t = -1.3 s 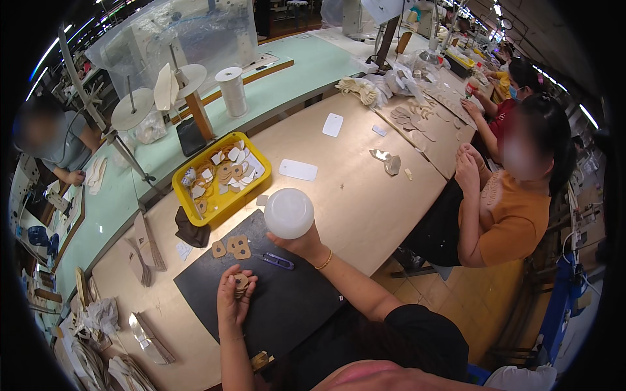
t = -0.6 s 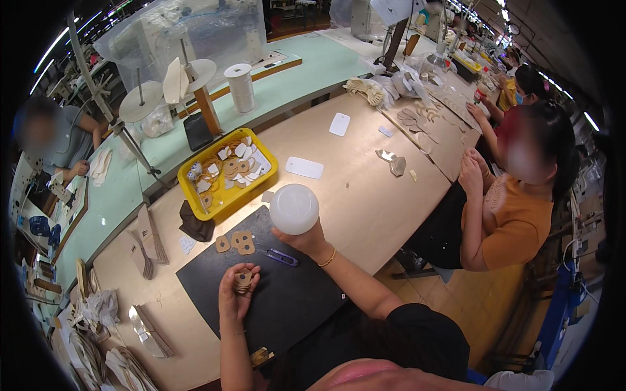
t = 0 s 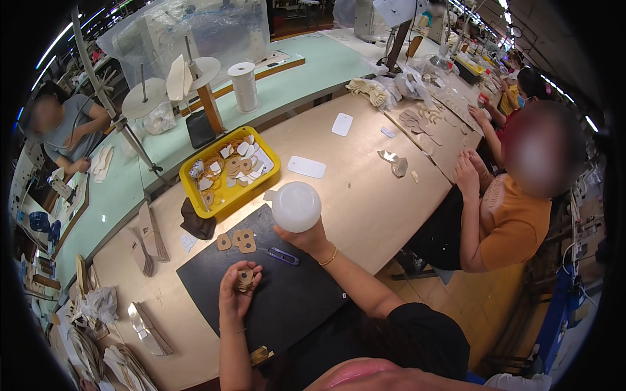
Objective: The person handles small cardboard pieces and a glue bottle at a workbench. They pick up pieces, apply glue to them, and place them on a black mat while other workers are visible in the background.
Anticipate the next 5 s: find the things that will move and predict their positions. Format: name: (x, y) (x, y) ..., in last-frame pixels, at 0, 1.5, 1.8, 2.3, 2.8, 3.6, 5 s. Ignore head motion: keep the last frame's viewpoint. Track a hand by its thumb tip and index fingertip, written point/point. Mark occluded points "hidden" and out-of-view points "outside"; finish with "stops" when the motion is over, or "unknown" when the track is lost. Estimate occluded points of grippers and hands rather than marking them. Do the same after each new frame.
left hand: (233, 270)/(245, 263) (243, 270)/(246, 259) (244, 270)/(246, 258) (245, 268)/(247, 257) (240, 266)/(243, 252) (244, 267)/(246, 258) (252, 274)/(253, 263)

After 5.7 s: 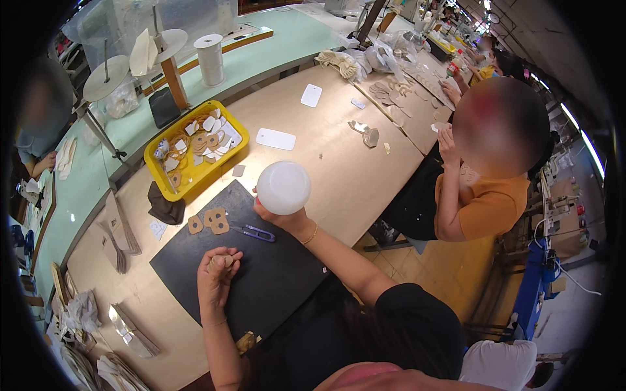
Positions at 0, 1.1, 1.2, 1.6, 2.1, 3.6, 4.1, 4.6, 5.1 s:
glue bottle with red band and blue cap: (283, 189) (295, 182) (294, 182) (293, 183) (276, 204) (272, 201) stops
stack of small brown cardboard pieces: (222, 263) (218, 262) (218, 259) (219, 258) (217, 261) (218, 260) (215, 262) (208, 264) (208, 261)
left hand: (220, 256)/(224, 249) (204, 248)/(216, 244) (210, 248)/(217, 241) (219, 250)/(220, 238) (222, 255)/(220, 245) (217, 255)/(215, 242) (211, 252)/(212, 249) (199, 252)/(203, 252) (200, 255)/(201, 245)
right hand: (251, 208)/(253, 188) (265, 197)/(270, 182) (265, 198)/(269, 181) (261, 201)/(266, 185) (254, 215)/(256, 191) (250, 215)/(257, 187) stops

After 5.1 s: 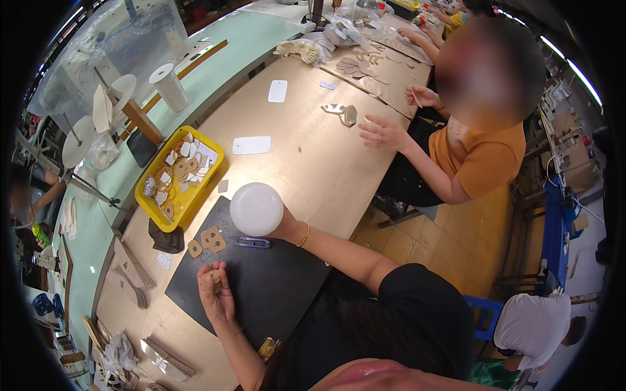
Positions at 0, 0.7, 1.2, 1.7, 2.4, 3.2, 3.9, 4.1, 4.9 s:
glue bottle with red band and blue cap: (256, 209) (257, 210) (257, 210) (256, 211) (260, 207) (258, 202) (271, 149) (267, 147) (263, 146)
left hand: (206, 276)/(206, 265) (218, 277)/(207, 261) (213, 275)/(204, 261) (199, 275)/(205, 265) (205, 276)/(203, 265) (213, 276)/(207, 261) (216, 272)/(213, 260) (214, 271)/(214, 261) (217, 270)/(219, 261)
right hand: (239, 226)/(239, 197) (239, 226)/(239, 197) (239, 225)/(239, 199) (238, 226)/(239, 200) (240, 225)/(237, 203) (241, 222)/(239, 195) (265, 146)/(258, 149) (266, 134)/(256, 144) (244, 156)/(247, 145)

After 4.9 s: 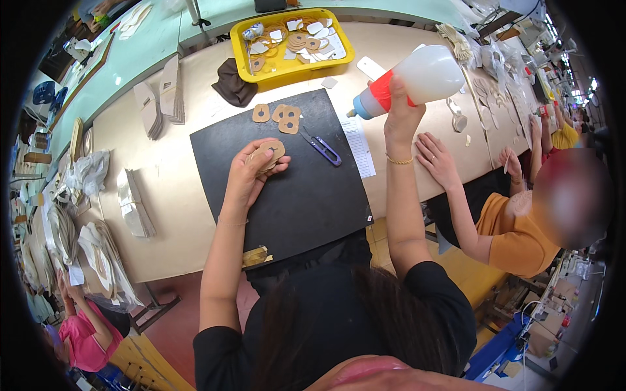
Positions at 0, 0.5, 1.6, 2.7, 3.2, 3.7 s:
glue bottle with red band and blue cap: (411, 84) (390, 88) (400, 99) (398, 95) (396, 94) (391, 88)
right hand: (394, 76)/(393, 70) (360, 95)/(368, 89) (378, 93)/(378, 91) (378, 89)/(377, 87) (370, 90)/(375, 85) (366, 87)/(370, 84)

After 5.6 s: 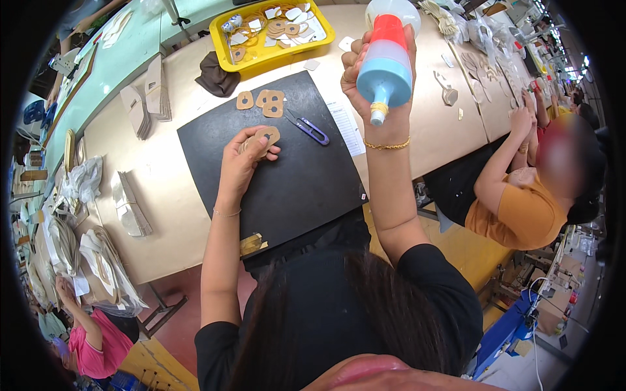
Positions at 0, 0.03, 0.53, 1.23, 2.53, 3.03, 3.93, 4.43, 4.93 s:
glue bottle with red band and blue cap: (387, 51) (388, 51) (399, 48) (405, 83) (414, 74) (376, 70) (409, 67) (388, 74) (381, 77)
stack of small brown cardboard pieces: (261, 140) (261, 140) (262, 145) (257, 144) (267, 142) (269, 143) (238, 128) (246, 135) (249, 139)
brown cardboard piece with hole: hidden hidden (278, 139) (277, 129) (292, 133) (296, 139) (259, 105) stops
left hand: (265, 137)/(269, 129) (265, 137)/(269, 129) (272, 138)/(271, 132) (274, 134)/(267, 130) (289, 131)/(289, 127) (294, 135)/(292, 131) (239, 115)/(243, 104) (261, 122)/(259, 117) (266, 125)/(263, 120)
right hand: (413, 33)/(369, 33) (414, 33)/(370, 32) (413, 41)/(386, 32) (375, 96)/(398, 54) (402, 87)/(411, 41) (325, 99)/(340, 62) (395, 80)/(407, 45) (342, 101)/(373, 48) (330, 105)/(365, 45)

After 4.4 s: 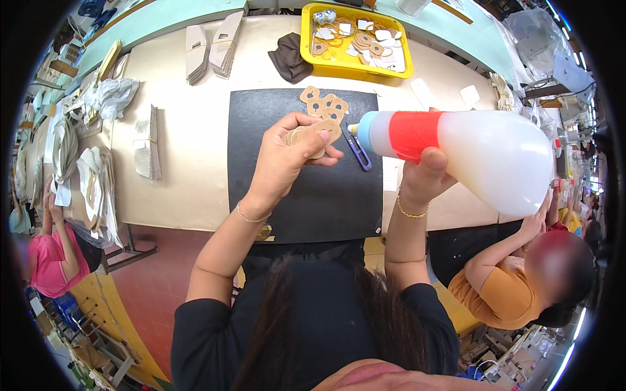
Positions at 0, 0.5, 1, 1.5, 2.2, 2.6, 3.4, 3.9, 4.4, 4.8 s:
glue bottle with red band and blue cap: (463, 147) (458, 147) (473, 148) (480, 147) (464, 137) (476, 136) (471, 131) (463, 133) (449, 122) (462, 136)
stack of small brown cardboard pieces: (307, 135) (310, 140) (311, 142) (311, 140) (316, 144) (320, 125) (317, 130) (322, 136) (314, 130) (311, 122)
brown cardboard piece with hole: (328, 131) (334, 134) (337, 136) (335, 145) (345, 154) (342, 133) hidden hidden hidden hidden
left hand: (329, 130)/(325, 123) (333, 136)/(329, 128) (332, 136)/(327, 126) (333, 142)/(329, 136) (344, 151)/(335, 149) (341, 131)/(334, 128) (334, 124)/(330, 123) (342, 129)/(338, 125) (335, 127)/(329, 123) (328, 114)/(316, 113)
right hand: (420, 152)/(457, 115) (411, 152)/(454, 110) (440, 154)/(480, 120) (466, 161)/(481, 116) (413, 149)/(451, 100) (445, 135)/(474, 110) (439, 133)/(462, 105) (414, 131)/(441, 107) (409, 122)/(434, 100) (429, 138)/(451, 107)

